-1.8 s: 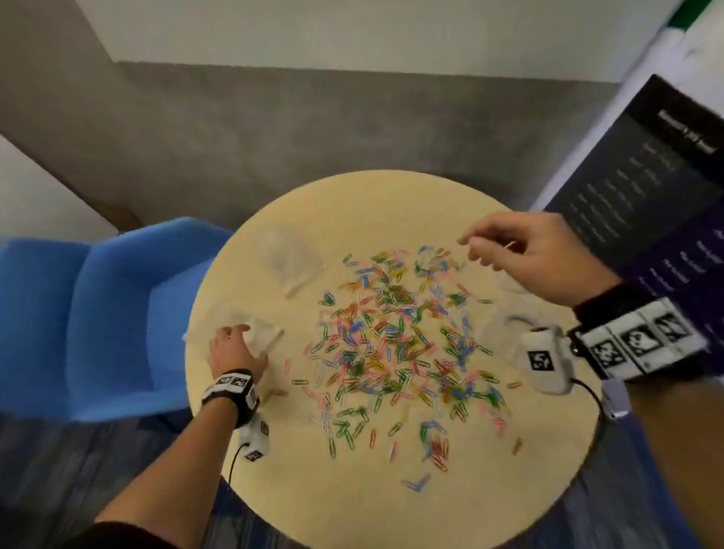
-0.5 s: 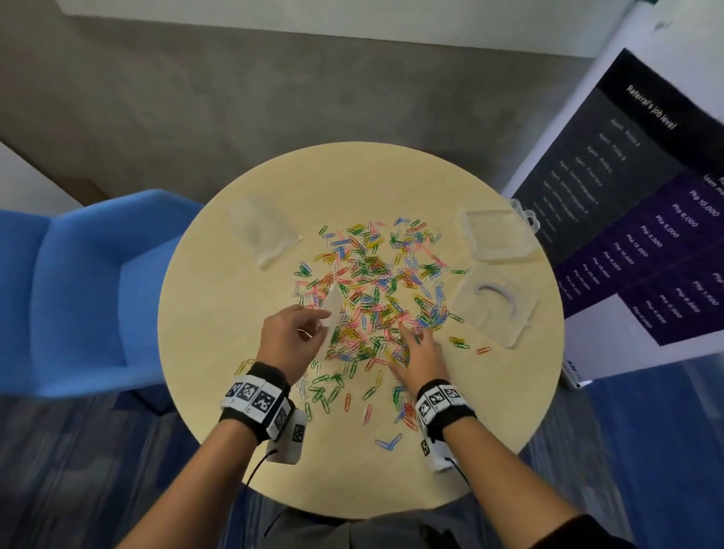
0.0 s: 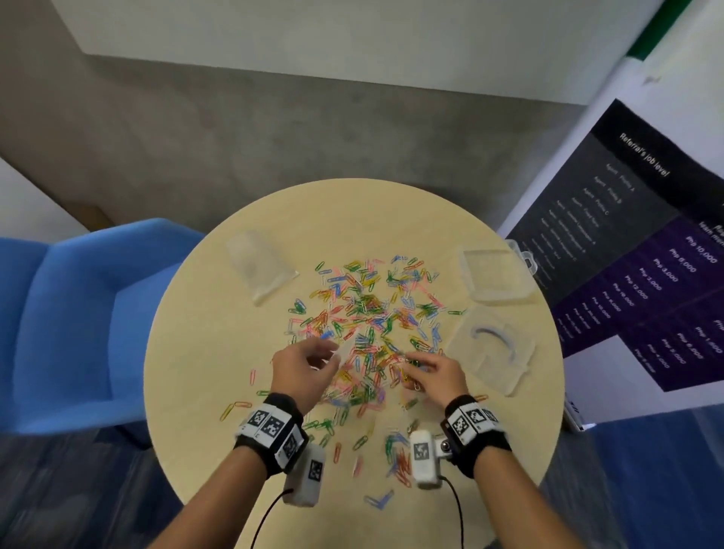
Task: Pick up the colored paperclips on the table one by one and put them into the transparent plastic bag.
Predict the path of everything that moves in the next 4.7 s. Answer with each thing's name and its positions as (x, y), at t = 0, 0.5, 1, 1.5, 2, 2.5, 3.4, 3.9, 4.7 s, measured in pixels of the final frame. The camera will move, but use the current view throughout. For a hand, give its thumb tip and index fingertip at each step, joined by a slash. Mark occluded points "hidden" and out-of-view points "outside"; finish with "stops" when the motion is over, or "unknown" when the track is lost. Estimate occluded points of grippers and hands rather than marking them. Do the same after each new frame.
small transparent plastic bag: (345, 362) (362, 355) (358, 348) (354, 360) (334, 355) (330, 368) (333, 368) (360, 367) (365, 357)
pinch of green and yellow paperclips: (397, 359) (367, 359) (370, 367) hidden hidden hidden hidden hidden hidden
pinch of mostly blue paperclips: hidden hidden hidden hidden hidden hidden (391, 407) (403, 356) hidden
left hand: (338, 356)/(338, 351) (356, 354)/(360, 344) (362, 360)/(366, 347) (353, 350)/(352, 337) (329, 340)/(329, 336) (324, 356)/(324, 350) (332, 358)/(332, 351) (356, 356)/(358, 351) (363, 347)/(365, 340)
right hand: (395, 365)/(399, 356) (358, 362)/(358, 347) (367, 358)/(364, 354) (360, 357)/(357, 346) (404, 489)/(424, 401) (387, 443)/(388, 407) (399, 430)/(391, 417) (406, 362)/(403, 354) (372, 357)/(366, 340)

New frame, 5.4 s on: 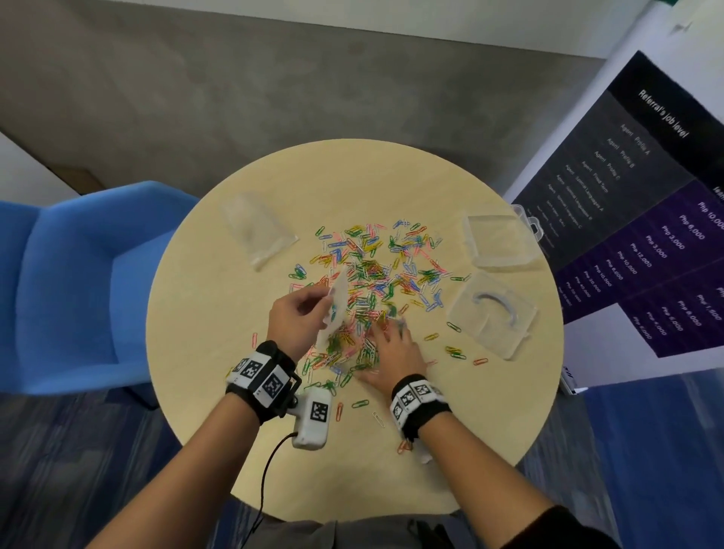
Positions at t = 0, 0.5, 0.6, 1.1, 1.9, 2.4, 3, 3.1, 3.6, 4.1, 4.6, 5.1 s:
small transparent plastic bag: (334, 310) (334, 323) (339, 324) (364, 337) (335, 326) (310, 326) (341, 325) (352, 327) (380, 340) (364, 321) (340, 321) (327, 332)
pinch of blue and mixed paperclips: hidden (392, 340) (403, 342) (368, 322) hidden hidden hidden hidden hidden hidden hidden hidden
pinch of mixed-color paperclips: hidden hidden hidden hidden hidden (376, 345) (416, 323) (398, 320) hidden hidden hidden hidden
left hand: (329, 294)/(332, 293) (328, 306)/(331, 306) (333, 308)/(336, 308) (358, 312)/(361, 310) (322, 307)/(323, 303) (302, 315)/(304, 309) (336, 314)/(338, 310) (346, 315)/(349, 311) (384, 322)/(384, 331) (351, 311)/(357, 316) (322, 311)/(327, 316) (316, 319)/(321, 328)
right hand: (355, 369)/(378, 321) (399, 341)/(395, 336) (406, 338)/(406, 332) (367, 316)/(370, 308) (383, 327)/(380, 306) (385, 361)/(373, 348) (417, 327)/(418, 320) (404, 319)/(400, 312) (383, 332)/(379, 334) (471, 368)/(482, 353) (391, 384)/(392, 348) (354, 379)/(380, 338)

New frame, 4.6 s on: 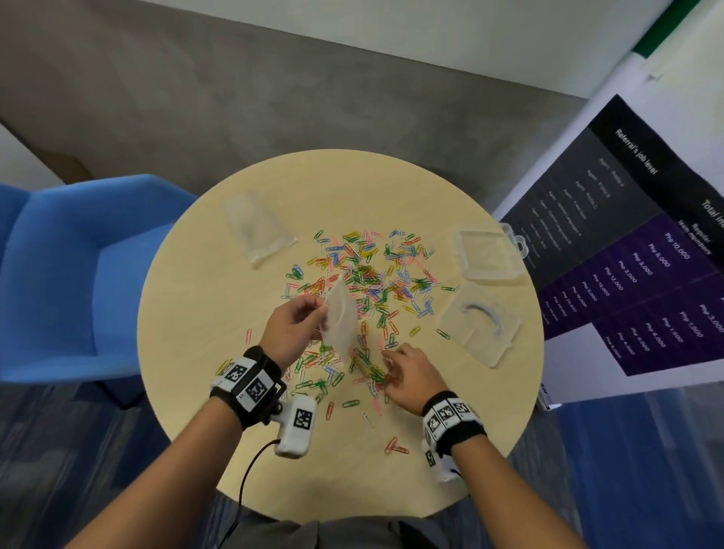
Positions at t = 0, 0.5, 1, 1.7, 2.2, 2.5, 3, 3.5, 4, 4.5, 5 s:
small transparent plastic bag: (339, 318) (326, 329) (324, 331) (356, 344) (352, 321) (333, 310) (331, 308) (308, 315) (304, 315) (326, 317) (344, 336)
pinch of yellow and green paperclips: hidden hidden (378, 361) (364, 330) hidden hidden hidden hidden hidden hidden hidden
pinch of pink and red paperclips: hidden hidden hidden hidden hidden hidden hidden hidden (349, 359) (369, 319) hidden
left hand: (323, 308)/(327, 313) (316, 316)/(321, 325) (319, 320)/(323, 325) (355, 323)/(356, 327) (343, 311)/(345, 312) (322, 304)/(322, 305) (318, 302)/(320, 303) (301, 301)/(303, 304) (294, 300)/(298, 303) (316, 305)/(319, 312) (334, 311)/(335, 315)
right hand: (383, 384)/(384, 350) (346, 379)/(373, 340) (382, 362)/(385, 356) (362, 335)/(359, 330) (347, 315)/(348, 308) (372, 323)/(368, 305) (377, 445)/(404, 404) (332, 384)/(371, 333) (357, 363)/(353, 358) (370, 318)/(366, 313) (342, 315)/(334, 312)

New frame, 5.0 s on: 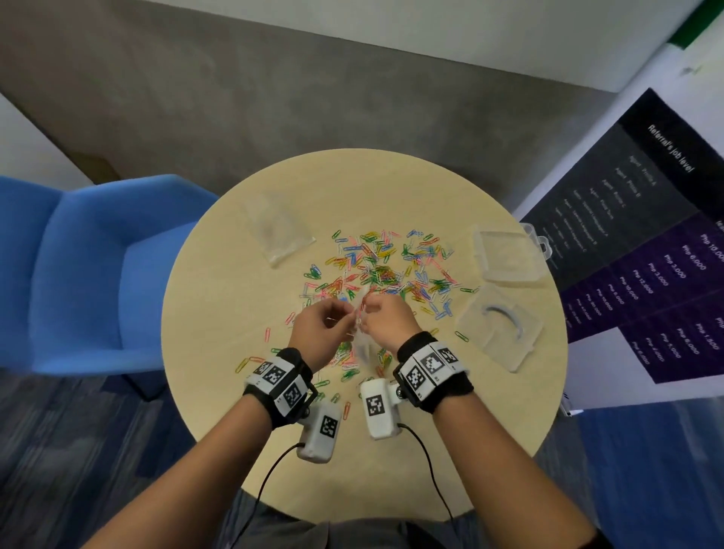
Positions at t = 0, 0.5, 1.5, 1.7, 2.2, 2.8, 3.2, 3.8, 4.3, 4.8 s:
small transparent plastic bag: (362, 337) (245, 299) (229, 327) (262, 329) (331, 343) (327, 351) (325, 331) (206, 297) (221, 327) (284, 328)
pinch of mixed-color paperclips: hidden hidden hidden (351, 349) (332, 322) hidden hidden hidden hidden hidden
left hand: (353, 312)/(353, 316) (229, 286)/(233, 288) (215, 315)/(218, 315) (248, 317)/(251, 317) (321, 322)/(321, 325) (323, 325)/(325, 326) (318, 314)/(318, 319) (188, 288)/(194, 286) (197, 313)/(202, 313) (271, 308)/(274, 311)
right hand: (361, 316)/(353, 313) (308, 328)/(308, 322) (340, 386)/(330, 380) (353, 352)/(348, 356) (338, 319)/(332, 313) (328, 327)/(328, 326) (338, 327)/(348, 313) (274, 369)/(269, 321) (324, 346)/(312, 317) (353, 372)/(340, 354)

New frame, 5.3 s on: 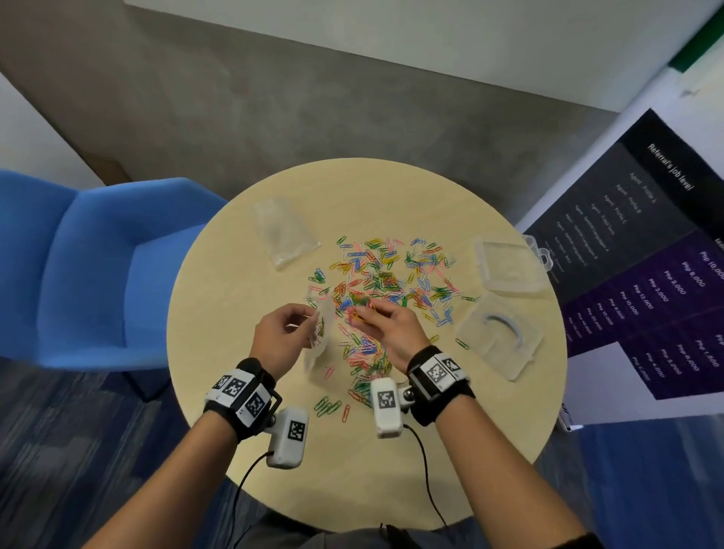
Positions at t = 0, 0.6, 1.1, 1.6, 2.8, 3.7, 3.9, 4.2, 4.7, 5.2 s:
small transparent plastic bag: (319, 333) (336, 349) (303, 324) (305, 320) (347, 340) (250, 334) (264, 332) (299, 330) (315, 339) (325, 348)
left hand: (315, 316)/(315, 319) (328, 324)/(330, 324) (291, 303)/(292, 304) (291, 305)/(292, 307) (339, 329)/(341, 329) (234, 322)/(237, 324) (250, 318)/(252, 319) (285, 314)/(286, 316) (309, 325)/(311, 327) (324, 327)/(325, 329)
right hand: (361, 311)/(356, 303) (333, 325)/(334, 314) (330, 436)/(306, 419) (357, 387)/(351, 355) (346, 334)/(337, 332) (294, 381)/(292, 345) (319, 418)/(308, 388) (364, 370)/(348, 346) (384, 350)/(375, 347) (339, 323)/(331, 315)

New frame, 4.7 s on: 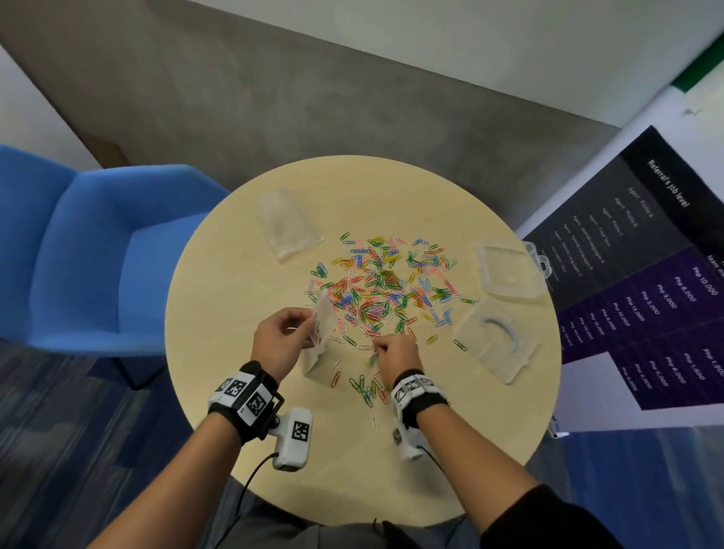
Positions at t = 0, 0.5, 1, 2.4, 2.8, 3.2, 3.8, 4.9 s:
small transparent plastic bag: (318, 332) (327, 341) (312, 328) (330, 338) (337, 346) (338, 342) (327, 342) (346, 360)
pinch of pink and red paperclips: hidden hidden hidden (385, 342) (347, 334) hidden hidden hidden
left hand: (312, 318)/(314, 320) (327, 320)/(328, 323) (298, 314)/(300, 317) (320, 319)/(321, 323) (334, 323)/(333, 327) (328, 321)/(329, 325) (316, 323)/(316, 326) (338, 331)/(337, 335)
right hand: (384, 347)/(375, 343) (343, 317)/(334, 309) (344, 323)/(337, 320) (384, 339)/(384, 333) (346, 323)/(340, 325) (365, 317)/(360, 308) (350, 397)/(351, 365) (353, 337)/(349, 319)

